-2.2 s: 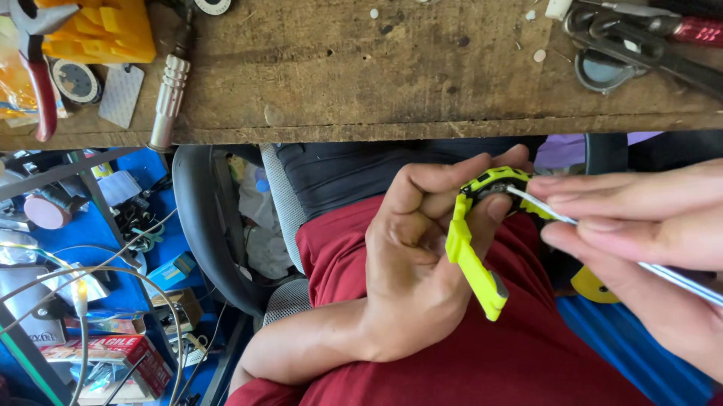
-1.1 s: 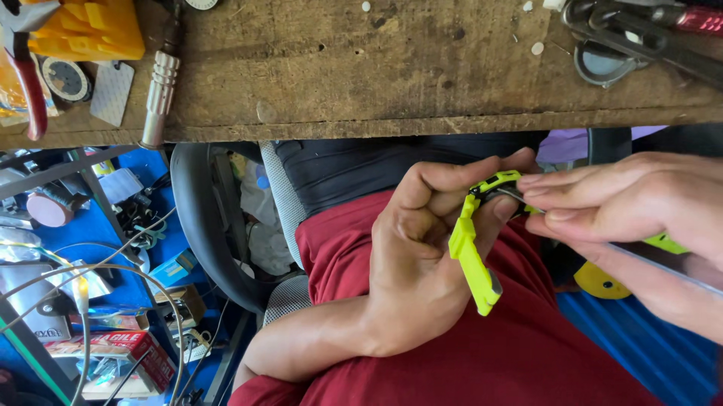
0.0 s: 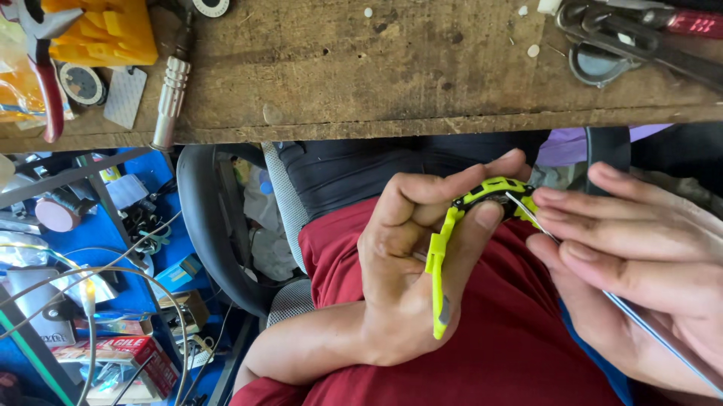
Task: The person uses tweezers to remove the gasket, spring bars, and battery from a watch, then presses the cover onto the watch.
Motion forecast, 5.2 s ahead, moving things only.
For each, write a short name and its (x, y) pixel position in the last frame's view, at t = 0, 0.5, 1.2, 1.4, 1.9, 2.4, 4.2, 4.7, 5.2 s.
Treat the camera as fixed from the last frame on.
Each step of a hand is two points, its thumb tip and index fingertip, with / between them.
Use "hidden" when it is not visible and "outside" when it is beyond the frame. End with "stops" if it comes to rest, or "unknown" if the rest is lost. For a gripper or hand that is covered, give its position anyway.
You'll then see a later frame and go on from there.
neon yellow digital watch: (493, 196) (500, 197) (494, 186) (488, 185) (495, 190) (504, 189) (513, 181) (525, 205) (527, 220)
metal tweezers: (612, 295) (618, 296) (632, 238) (600, 277) (626, 278) (613, 282) (722, 377) (629, 276) (645, 290)
left hand: (488, 214)/(477, 187) (497, 220)/(481, 194) (496, 205)/(477, 186) (488, 205)/(474, 180) (492, 204)/(481, 179) (496, 205)/(487, 182) (501, 200)/(495, 159) (490, 242)/(506, 146) (477, 255)/(506, 149)
right hand: (531, 253)/(547, 243) (533, 248)/(547, 249) (548, 198)/(595, 207) (519, 219)/(515, 229) (557, 209)/(556, 226) (542, 233)/(571, 240) (718, 206)/(610, 212) (550, 191)/(550, 181) (544, 211)/(560, 204)

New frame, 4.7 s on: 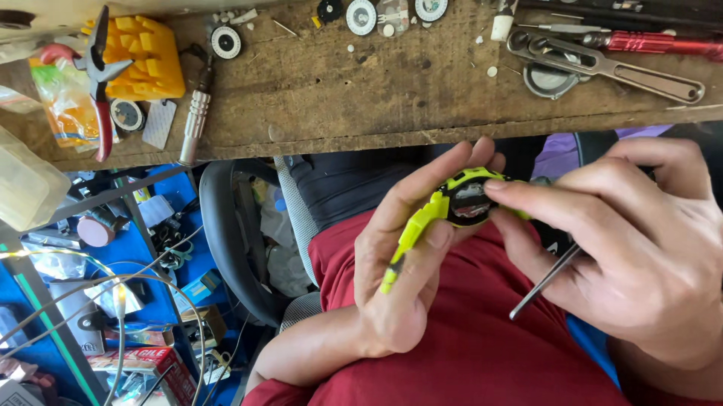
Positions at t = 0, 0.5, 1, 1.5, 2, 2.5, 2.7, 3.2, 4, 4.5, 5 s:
neon yellow digital watch: (470, 197) (473, 209) (471, 217) (470, 211) (470, 204) (470, 205) (467, 208) (481, 206) (474, 204) (479, 199) (479, 201)
metal tweezers: (568, 257) (579, 268) (591, 281) (583, 280) (560, 277) (567, 275) (584, 272) (590, 280) (594, 271) (602, 262) (606, 256)
left hand: (439, 227)/(456, 151) (427, 237)/(459, 154) (417, 232)/(462, 151) (417, 230)/(459, 150) (421, 239)/(454, 154) (427, 240)/(457, 156) (427, 245)/(459, 159) (475, 237)/(479, 174) (474, 222)/(476, 162) (477, 219)/(474, 153) (475, 220)/(472, 154)
right hand: (502, 188)/(499, 179) (498, 205)/(507, 197) (505, 220)/(513, 205) (492, 219)/(500, 194) (470, 218)/(492, 191) (474, 218)/(492, 191) (478, 225)/(498, 193) (495, 226)/(506, 204) (546, 245)/(531, 221) (532, 220)/(531, 217) (535, 229)/(526, 216)

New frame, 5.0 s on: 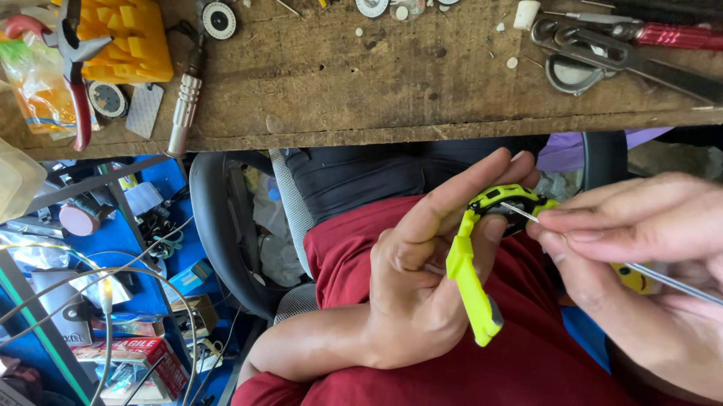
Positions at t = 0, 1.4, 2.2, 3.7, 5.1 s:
neon yellow digital watch: (504, 206) (494, 204) (498, 196) (498, 191) (495, 197)
metal tweezers: (633, 266) (608, 282) (628, 197) (626, 218) (646, 235)
left hand: (498, 227)/(498, 155) (485, 213)/(485, 146) (493, 210)/(503, 161) (490, 208)/(505, 165) (483, 208)/(499, 160)
right hand: (556, 234)/(547, 220) (533, 250)/(517, 220) (545, 200)/(574, 201) (547, 202)/(581, 201) (569, 204)/(548, 203)

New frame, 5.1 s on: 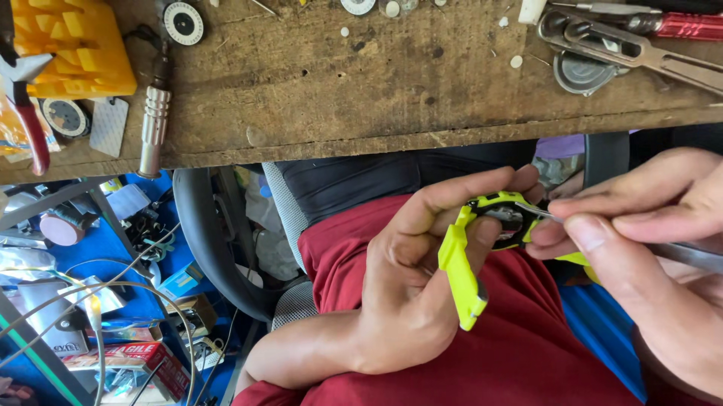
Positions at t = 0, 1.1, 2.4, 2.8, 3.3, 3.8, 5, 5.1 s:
neon yellow digital watch: (500, 218) (505, 219) (458, 148) (461, 119) (413, 111) (411, 110) (389, 137) (391, 132)
metal tweezers: (661, 249) (669, 294) (702, 263) (665, 253) (589, 286) outside (542, 121) (537, 119)
round metal watch back cover: (584, 70) (584, 70) (584, 70) (584, 70) (584, 70) (584, 70) (436, 104) (423, 102)
left hand: (488, 230)/(503, 175) (488, 238)/(503, 183) (448, 157)/(458, 85) (426, 114)/(427, 14) (445, 167)/(416, 161) (496, 166)/(416, 56) (458, 171)/(382, 96) (446, 164)/(386, 87)
right hand: (577, 215)/(554, 212) (571, 252)/(555, 234) (520, 251)/(615, 125) (517, 178)/(583, 132) (481, 200)/(527, 172) outside/(694, 64) (461, 132)/(486, 139) (452, 125)/(476, 132)

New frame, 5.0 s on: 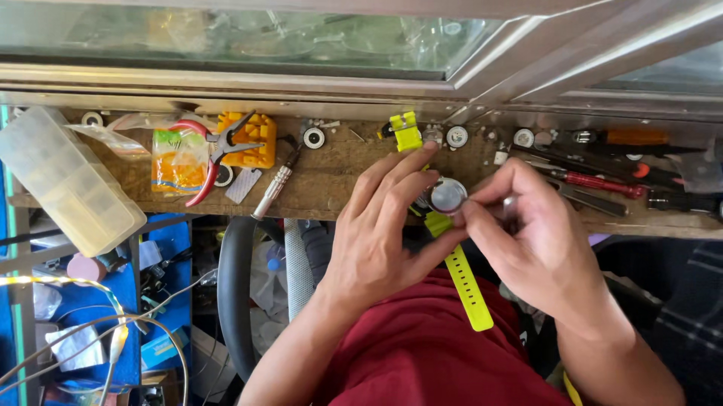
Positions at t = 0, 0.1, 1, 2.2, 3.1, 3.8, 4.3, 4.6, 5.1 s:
metal tweezers: (509, 208) (507, 206) (481, 189) (489, 183) (476, 172) (473, 174) (469, 161) (471, 161) (475, 168)
round metal watch back cover: (448, 195) (440, 193) (432, 193) (429, 196) stops
left hand: (466, 224)/(432, 180) (460, 220)/(435, 176) (448, 217)/(436, 175) (471, 232)/(433, 173) (468, 232)/(439, 191) (466, 233)/(425, 217) (467, 229)/(419, 223) (468, 234)/(433, 201) (426, 205)/(409, 173)
right hand: (465, 210)/(479, 215) (460, 205)/(474, 210) (428, 210)/(455, 190) (448, 194)/(452, 194) (451, 195)/(459, 185) (442, 196)/(463, 181) (436, 187)/(464, 181) (443, 187)/(457, 182) (431, 189)/(447, 174)

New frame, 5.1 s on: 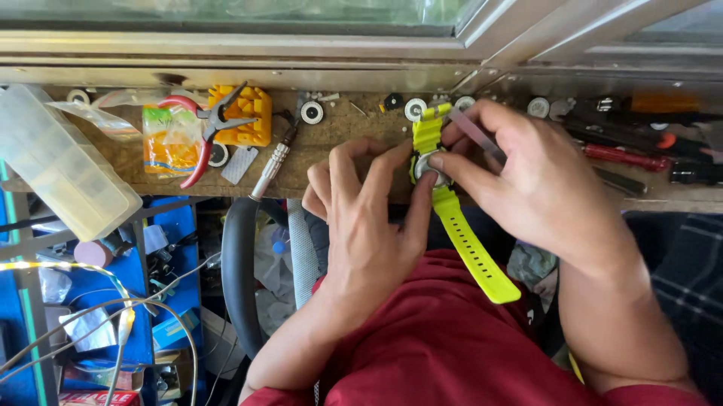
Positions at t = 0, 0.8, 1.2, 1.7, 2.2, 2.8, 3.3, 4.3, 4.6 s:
neon yellow digital watch: (430, 168) (471, 274) (486, 284) (478, 288) (480, 297) (485, 307) (486, 310) stops
metal tweezers: (482, 139) (555, 303) (574, 316) (562, 318) (564, 329) (567, 331) stops
left hand: (430, 180)/(412, 146) (440, 309)/(447, 319) (456, 303)/(466, 331) (450, 310)/(453, 328) (446, 322)/(449, 334) (446, 334)/(452, 347) (451, 338)/(456, 355) stops
right hand: (435, 164)/(453, 146) (497, 259)/(510, 263) (510, 271)/(528, 274) (498, 266)/(517, 279) (498, 275)/(518, 286) (502, 285)/(527, 286) (502, 284)/(529, 287) (505, 290)/(528, 289) (504, 290)/(528, 287)

